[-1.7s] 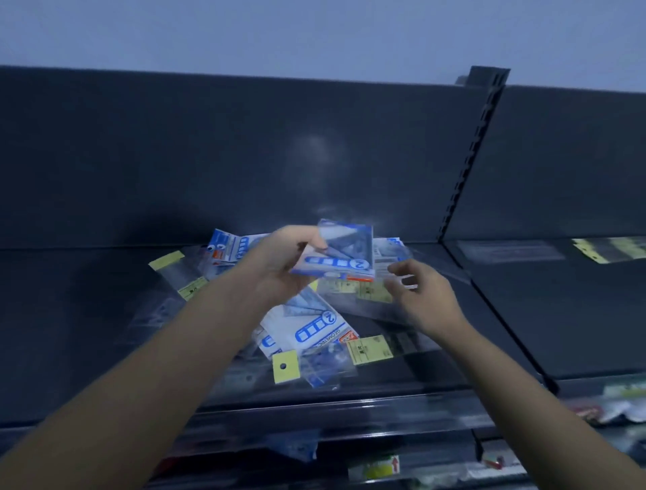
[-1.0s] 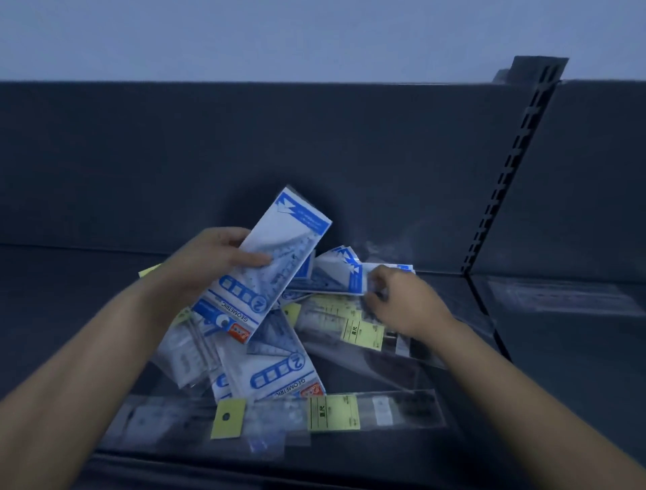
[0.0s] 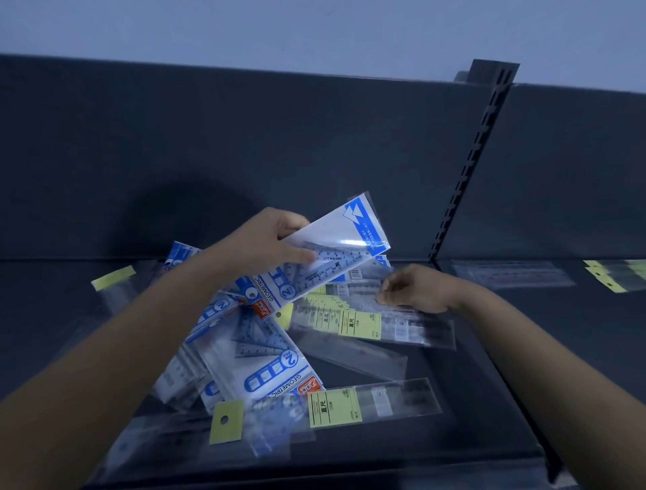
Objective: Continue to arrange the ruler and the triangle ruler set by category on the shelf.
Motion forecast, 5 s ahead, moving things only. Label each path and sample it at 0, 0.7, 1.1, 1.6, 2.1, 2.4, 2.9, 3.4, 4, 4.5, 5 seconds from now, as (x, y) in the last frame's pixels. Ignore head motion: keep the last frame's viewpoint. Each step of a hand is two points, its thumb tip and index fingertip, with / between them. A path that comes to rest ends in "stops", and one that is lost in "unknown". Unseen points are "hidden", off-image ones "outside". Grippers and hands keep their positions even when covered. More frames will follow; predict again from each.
blue and white triangle ruler set pack: (313, 255) (336, 257) (346, 249) (444, 291) outside outside outside outside outside outside hidden
clear ruler with yellow label: (348, 298) (370, 303) (380, 281) (502, 284) outside outside outside outside outside stops
left hand: (318, 257)/(321, 250) (339, 257)/(347, 248) (345, 251)/(355, 240) (434, 286)/(431, 285) (637, 319)/(608, 312) outside/(644, 298) outside outside outside outside outside
right hand: (373, 298)/(386, 307) (411, 292)/(414, 293) (441, 256)/(442, 258) (576, 272)/(575, 268) outside outside outside outside outside outside outside

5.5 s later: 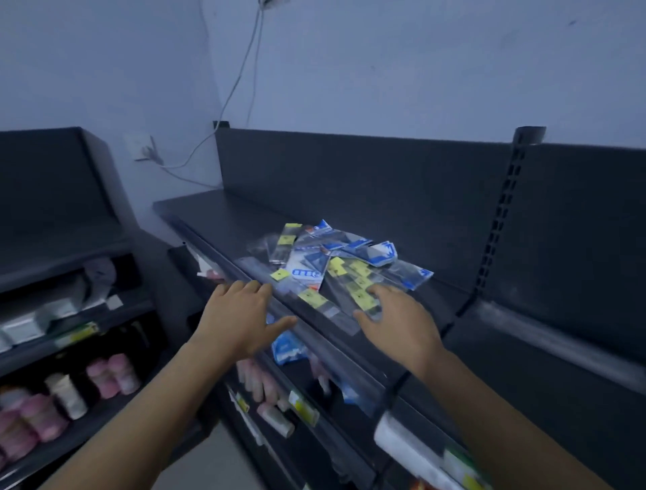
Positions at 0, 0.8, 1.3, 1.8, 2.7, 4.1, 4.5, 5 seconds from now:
blue and white triangle ruler set pack: (308, 266) (308, 266) (320, 271) (364, 257) (362, 235) outside hidden hidden
clear ruler with yellow label: (352, 287) (352, 287) (352, 287) (352, 287) (368, 277) outside hidden hidden
left hand: (297, 318)/(272, 292) (304, 257)/(281, 250) (311, 253)/(293, 255) (352, 241)/(340, 264) (381, 235)/(383, 234) outside unknown
right hand: (356, 307)/(366, 290) (305, 257)/(330, 254) (330, 262)/(336, 266) (371, 252)/(366, 263) (379, 292)/(385, 297) outside unknown

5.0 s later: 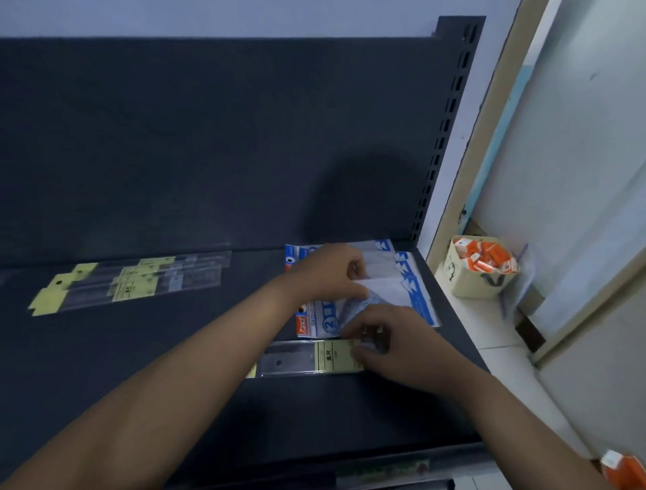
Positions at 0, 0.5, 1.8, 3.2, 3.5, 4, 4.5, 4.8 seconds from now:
blue and white triangle ruler set pack: (363, 306) (377, 285) stops
clear ruler with yellow label: (323, 357) (174, 328) hidden hidden hidden hidden (136, 291) (136, 291)
left hand: (368, 292)/(362, 276) (151, 331)/(157, 326) outside outside outside outside outside outside
right hand: (353, 346)/(338, 336) (208, 318)/(197, 307) outside outside outside outside outside outside

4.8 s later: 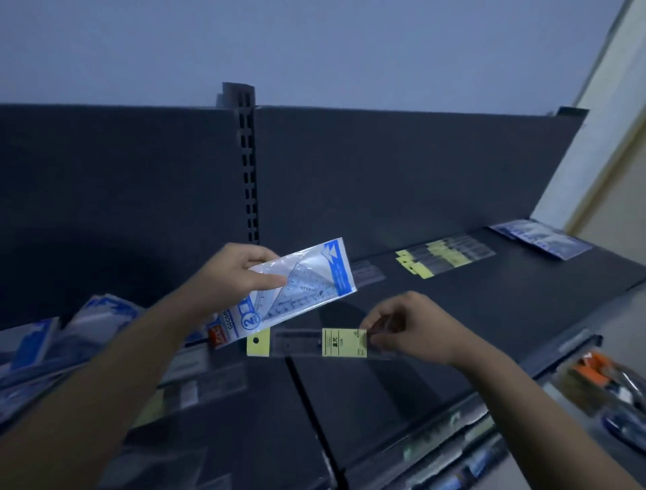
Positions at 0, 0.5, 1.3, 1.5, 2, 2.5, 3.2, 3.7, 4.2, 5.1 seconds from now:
blue and white triangle ruler set pack: (283, 292) (505, 268) (543, 253) (545, 250) (554, 251) stops
clear ruler with yellow label: (333, 343) (564, 307) (600, 257) (592, 254) (554, 265) (464, 265) stops
left hand: (287, 279)/(291, 277) (521, 257)/(523, 255) (573, 248)/(564, 237) (581, 236)/(559, 230) (555, 261)/(555, 265) (466, 262)/(456, 255) (469, 248)/(436, 248) outside outside outside
right hand: (377, 341)/(363, 340) (593, 305)/(592, 300) (619, 254)/(615, 249) (608, 249)/(603, 245) (565, 258)/(560, 251) (490, 259)/(482, 253) (473, 255)/(456, 242) (310, 440)/(273, 378) outside outside/(26, 443)

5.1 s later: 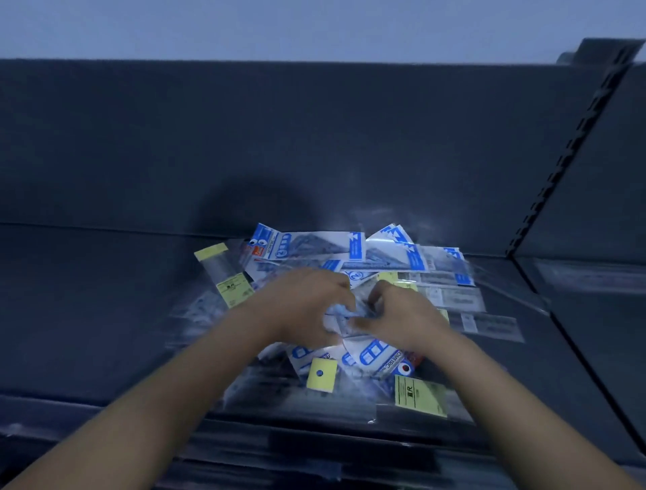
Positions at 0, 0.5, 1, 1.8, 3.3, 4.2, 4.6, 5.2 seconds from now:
blue and white triangle ruler set pack: (358, 328) (391, 247) (404, 282) (442, 240) outside outside outside outside
clear ruler in plain sleeve: hidden (459, 351) (459, 351) (510, 309) (602, 289) stops
left hand: (343, 334)/(356, 309) (360, 237)/(365, 234) (401, 275)/(410, 254) (439, 229)/(439, 235) outside outside outside outside
right hand: (346, 318)/(367, 308) (426, 263)/(411, 292) (434, 270)/(441, 260) (548, 317)/(540, 314) outside outside outside outside

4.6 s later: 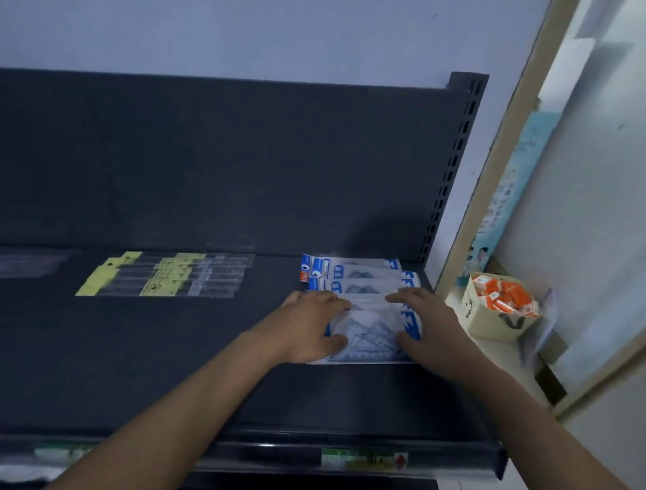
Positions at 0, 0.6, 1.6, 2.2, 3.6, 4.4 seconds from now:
blue and white triangle ruler set pack: (361, 331) (332, 346) hidden hidden hidden hidden
left hand: (349, 334)/(353, 297) (97, 369)/(58, 323) outside outside outside outside
right hand: (397, 335)/(384, 299) (110, 325)/(113, 285) outside outside outside outside

